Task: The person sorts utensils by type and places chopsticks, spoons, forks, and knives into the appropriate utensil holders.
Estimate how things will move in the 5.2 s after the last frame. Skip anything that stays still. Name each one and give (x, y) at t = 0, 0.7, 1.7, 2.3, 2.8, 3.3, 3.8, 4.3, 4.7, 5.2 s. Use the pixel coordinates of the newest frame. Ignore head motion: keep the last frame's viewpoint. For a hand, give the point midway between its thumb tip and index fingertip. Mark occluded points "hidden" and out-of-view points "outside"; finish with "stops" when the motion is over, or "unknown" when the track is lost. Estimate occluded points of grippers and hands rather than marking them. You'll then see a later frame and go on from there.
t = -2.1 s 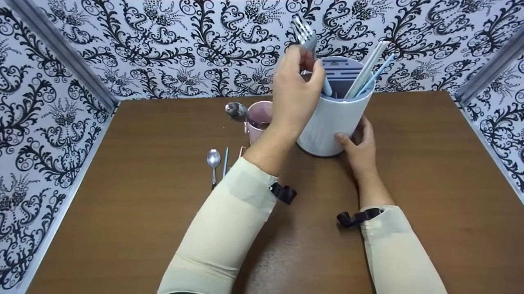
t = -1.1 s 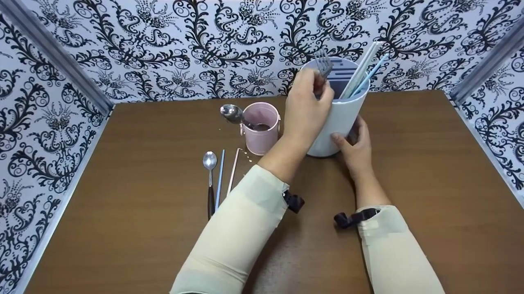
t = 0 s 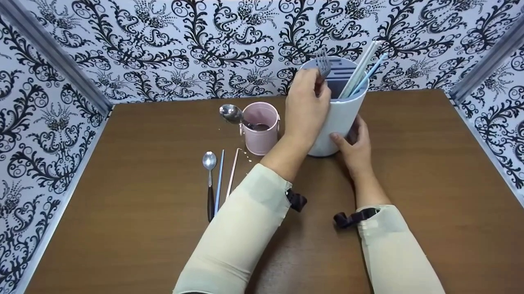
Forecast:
metal fork with light blue handle: (324, 72) (342, 81) stops
pink chopstick: (231, 181) (231, 181) (231, 181) (231, 181) (231, 181) (231, 181) (231, 181) (231, 181) (227, 191) (229, 191)
left hand: (325, 84) (319, 87) (310, 107) (287, 138) (272, 145) (254, 140) (245, 155) (238, 167) (234, 186) (235, 190)

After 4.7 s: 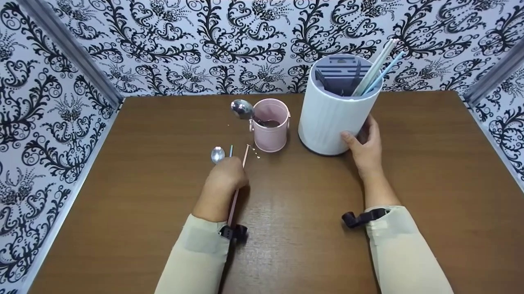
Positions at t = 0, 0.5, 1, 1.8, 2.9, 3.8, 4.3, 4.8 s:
pink chopstick: (238, 185) (240, 185) (241, 184) (244, 166) (253, 140) (308, 89) (348, 42) (367, 48)
left hand: (242, 181) (243, 186) (245, 186) (246, 157) (255, 142) (311, 99) (352, 52) (368, 58)

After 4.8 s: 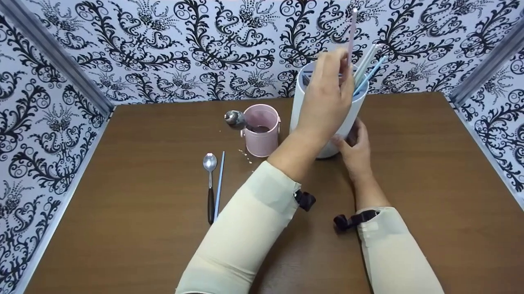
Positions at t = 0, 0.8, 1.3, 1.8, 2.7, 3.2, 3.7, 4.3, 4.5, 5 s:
pink chopstick: (350, 54) (364, 58) (361, 73) stops
left hand: (352, 63) (356, 73) (348, 78) (347, 83) (321, 113) (297, 137) (285, 150) (271, 154) (265, 158) (243, 159)

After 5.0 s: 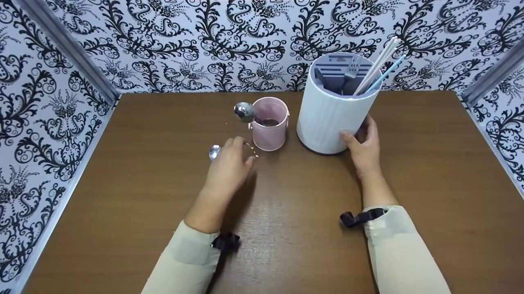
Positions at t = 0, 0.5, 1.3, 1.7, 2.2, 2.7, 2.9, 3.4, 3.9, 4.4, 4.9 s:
periwinkle blue chopstick: (226, 177) (226, 177) (230, 189) (233, 188) (240, 178) (238, 172) (237, 171) (236, 154) (239, 145) (258, 145) (287, 108)
left hand: (251, 152) (231, 163) (235, 180) (239, 183) (242, 169) (238, 161) (237, 159) (234, 147) (235, 140) (256, 139) (286, 108)

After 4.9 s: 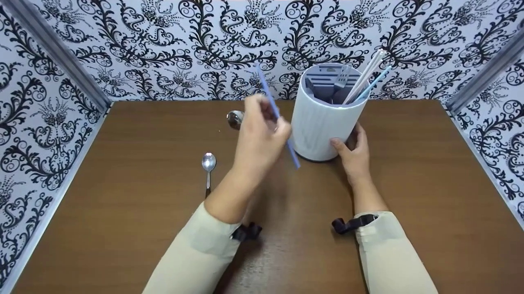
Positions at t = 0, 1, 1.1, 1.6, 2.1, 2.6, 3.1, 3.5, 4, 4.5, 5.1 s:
periwinkle blue chopstick: (278, 116) (344, 58) (345, 61) (350, 64) (362, 69) (366, 73) (368, 85) stops
left hand: (278, 116) (345, 62) (347, 64) (350, 71) (355, 82) (355, 83) (354, 83) (351, 86) (344, 99) (335, 118) (292, 146)

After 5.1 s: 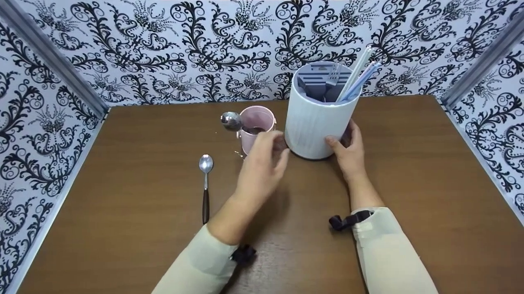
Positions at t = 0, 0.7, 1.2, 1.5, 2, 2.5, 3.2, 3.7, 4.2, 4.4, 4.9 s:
metal spoon with black handle: (206, 189) (206, 189) (206, 189) (206, 189) (206, 189) (202, 171) (193, 186) (184, 197) (181, 188) (183, 182) (174, 163)
left hand: (286, 145) (260, 159) (227, 157) (219, 160) (205, 174) (206, 183) (209, 185) (211, 186) (211, 179) (212, 174) (204, 157)
right hand: (339, 128) (338, 127) (338, 127) (338, 127) (338, 127) (338, 128) (345, 128) (337, 138) (285, 134) (274, 134) (269, 135)

